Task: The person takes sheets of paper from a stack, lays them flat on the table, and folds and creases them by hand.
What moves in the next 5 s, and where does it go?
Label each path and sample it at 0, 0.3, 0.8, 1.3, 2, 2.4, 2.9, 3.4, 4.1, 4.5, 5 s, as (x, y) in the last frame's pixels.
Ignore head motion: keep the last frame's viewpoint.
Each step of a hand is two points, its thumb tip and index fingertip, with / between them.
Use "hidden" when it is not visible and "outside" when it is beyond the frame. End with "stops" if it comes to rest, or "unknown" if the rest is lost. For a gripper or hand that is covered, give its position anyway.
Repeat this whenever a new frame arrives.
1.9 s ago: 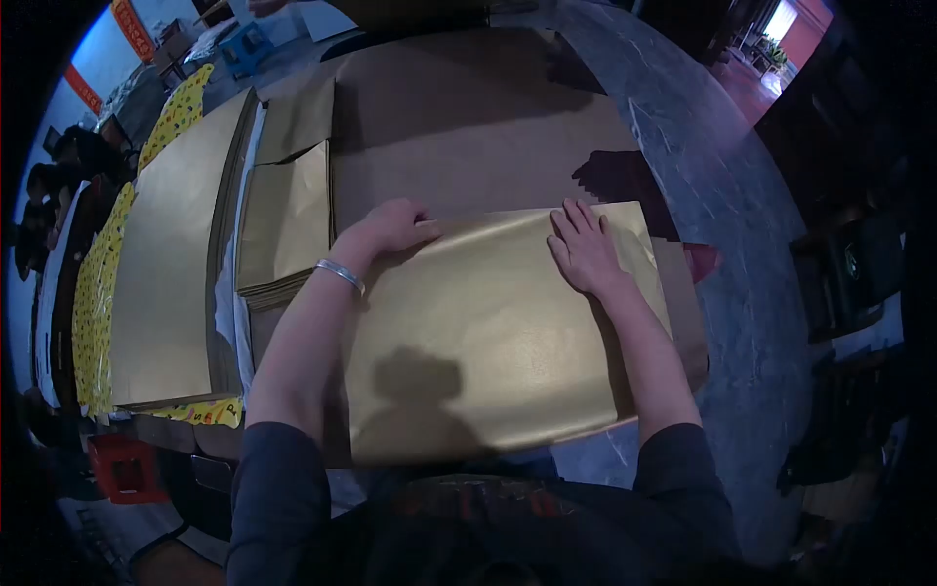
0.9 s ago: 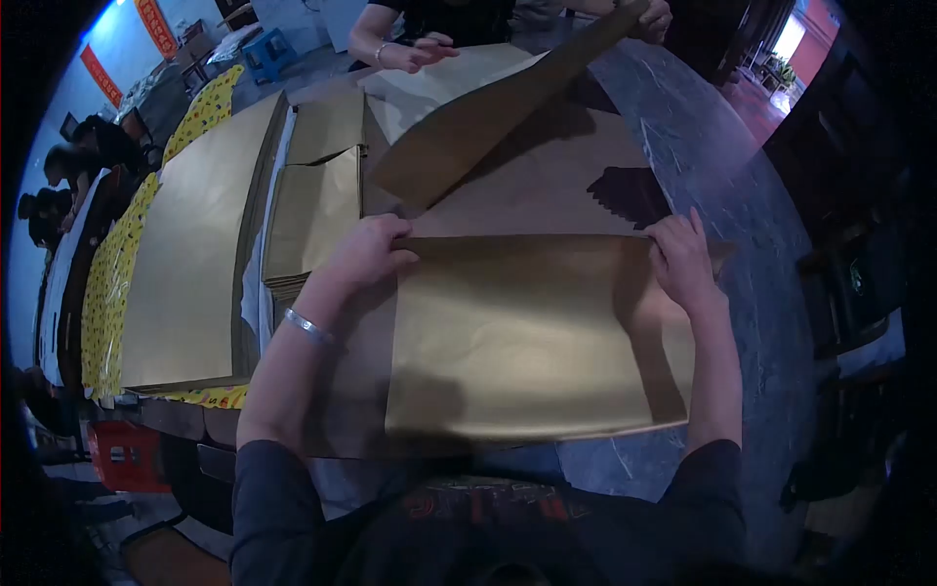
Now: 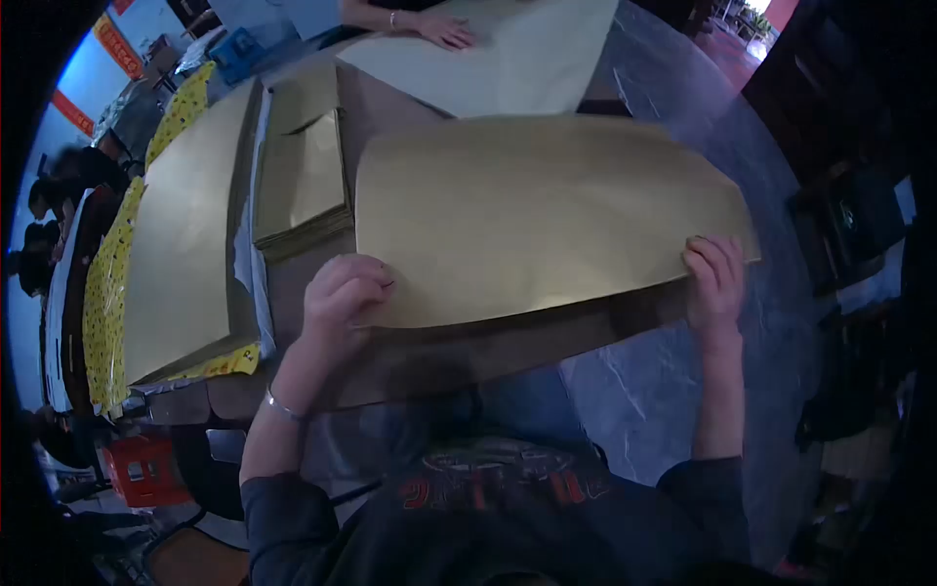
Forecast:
large gold paper sheet: (545, 217) (536, 241) (511, 251) (520, 250) (524, 251) (516, 247) (521, 253) (520, 251) (512, 254) (519, 253) (546, 254)
left hand: (385, 300)/(375, 295) (410, 335)/(411, 331) (373, 349)/(383, 347) (412, 365)/(399, 332) (408, 373)/(397, 335) (401, 376)/(394, 339) (419, 367)/(417, 343) (427, 373)/(437, 352) (389, 350)/(401, 347) (401, 351)/(404, 343) (411, 352)/(410, 331)
right hand: (696, 267)/(691, 256) (637, 302)/(632, 291) (638, 312)/(629, 301) (632, 317)/(623, 303) (692, 254)/(697, 245) (689, 258)/(695, 248) (655, 264)/(660, 247) (577, 296)/(567, 285) (560, 302)/(549, 292) (555, 305)/(549, 296) (532, 335)/(531, 305)

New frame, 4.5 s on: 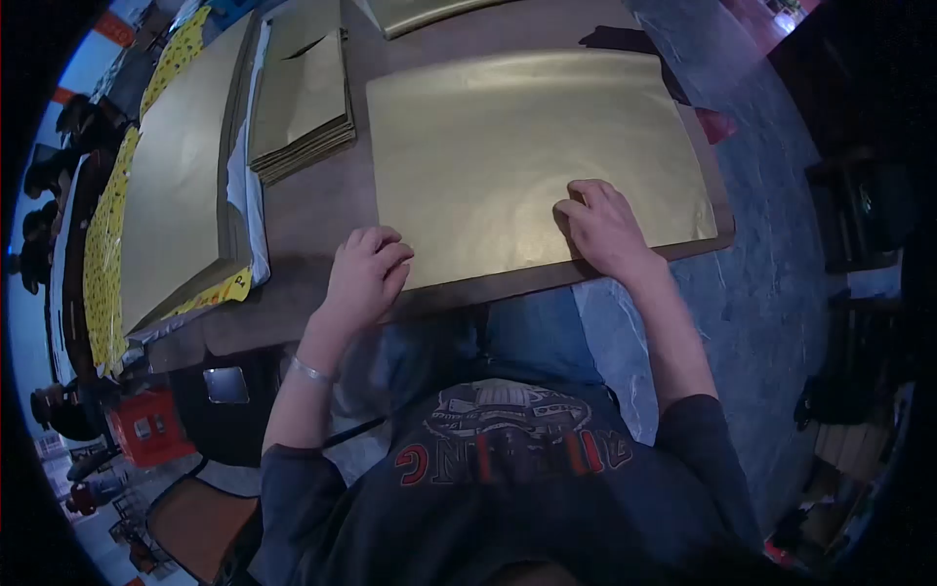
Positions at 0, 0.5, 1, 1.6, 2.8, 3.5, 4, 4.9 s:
large gold paper sheet: (534, 161) (563, 167) (584, 158) (587, 165) (526, 153) (523, 151) (523, 151) (532, 143)
left hand: (401, 266)/(405, 257) (413, 268)/(411, 245) (475, 289)/(469, 255) (516, 273)/(520, 243) (497, 273)/(492, 226) (396, 267)/(411, 256) (397, 272)/(409, 261) (433, 86)/(405, 65)
right hand: (572, 221)/(566, 212) (546, 253)/(546, 221) (728, 231)/(732, 220) (731, 234)/(732, 214) (589, 182)/(593, 157) (585, 184)/(592, 158) (525, 202)/(528, 166) (508, 210)/(508, 172)

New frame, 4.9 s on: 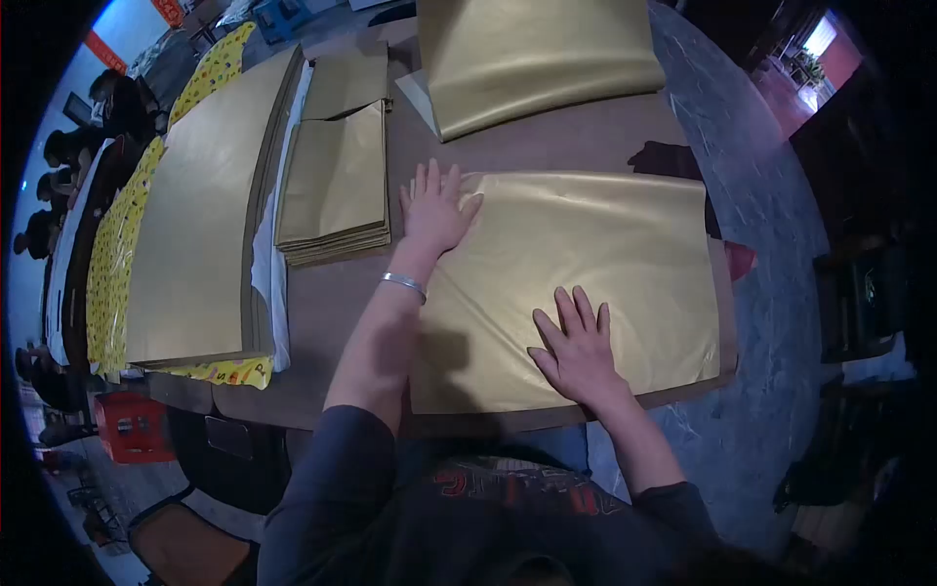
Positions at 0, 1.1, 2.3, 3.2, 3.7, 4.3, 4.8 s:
large gold paper sheet: (568, 286) (596, 283) (582, 280) (556, 286) (580, 288) (570, 286) (547, 289)
left hand: (478, 199)/(451, 165) (524, 222)/(527, 209) (576, 235)/(568, 195) (466, 196)/(450, 163) (461, 196)/(456, 167) (493, 198)/(482, 162) (486, 220)/(474, 181)
right hand: (534, 353)/(540, 314) (533, 234)/(538, 206) (663, 198)/(679, 182) (648, 194)/(661, 175) (552, 195)/(559, 165) (664, 195)/(678, 176) (661, 198)/(674, 177)

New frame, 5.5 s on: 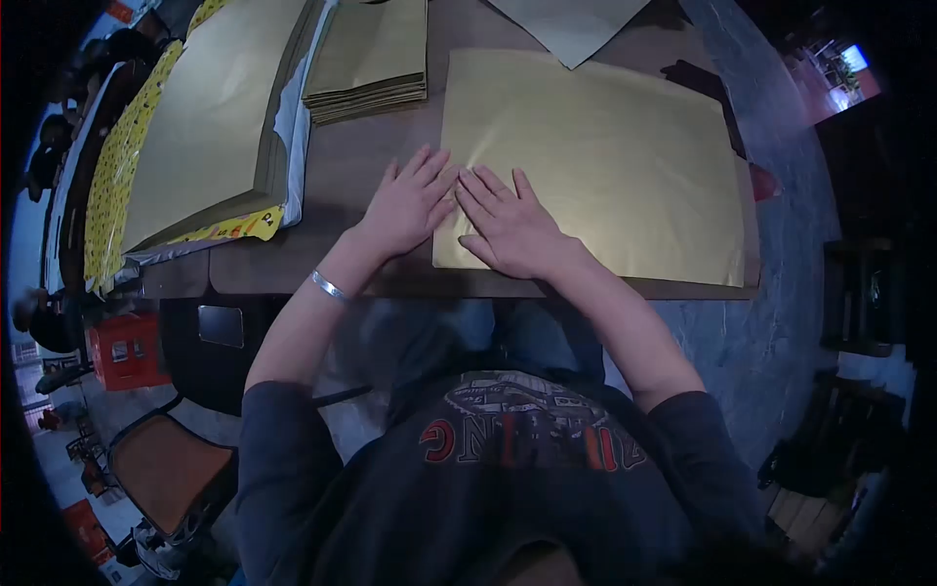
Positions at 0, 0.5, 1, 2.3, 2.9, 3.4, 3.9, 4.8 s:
large gold paper sheet: (593, 164) (610, 181) (629, 187) (606, 169) stops
left hand: (450, 204)/(454, 168) (439, 276)/(444, 246) (445, 255)/(455, 246) (440, 257)/(448, 232) (437, 227)/(442, 224) (442, 222)/(444, 220) (435, 264)/(448, 233) (436, 232)/(444, 223)
right hand: (466, 239)/(463, 185) (465, 322)/(458, 266) (476, 277)/(484, 262) (489, 239)/(492, 233) (504, 252)/(502, 240) (492, 272)/(483, 231) (507, 252)/(495, 227) (507, 274)/(501, 234)

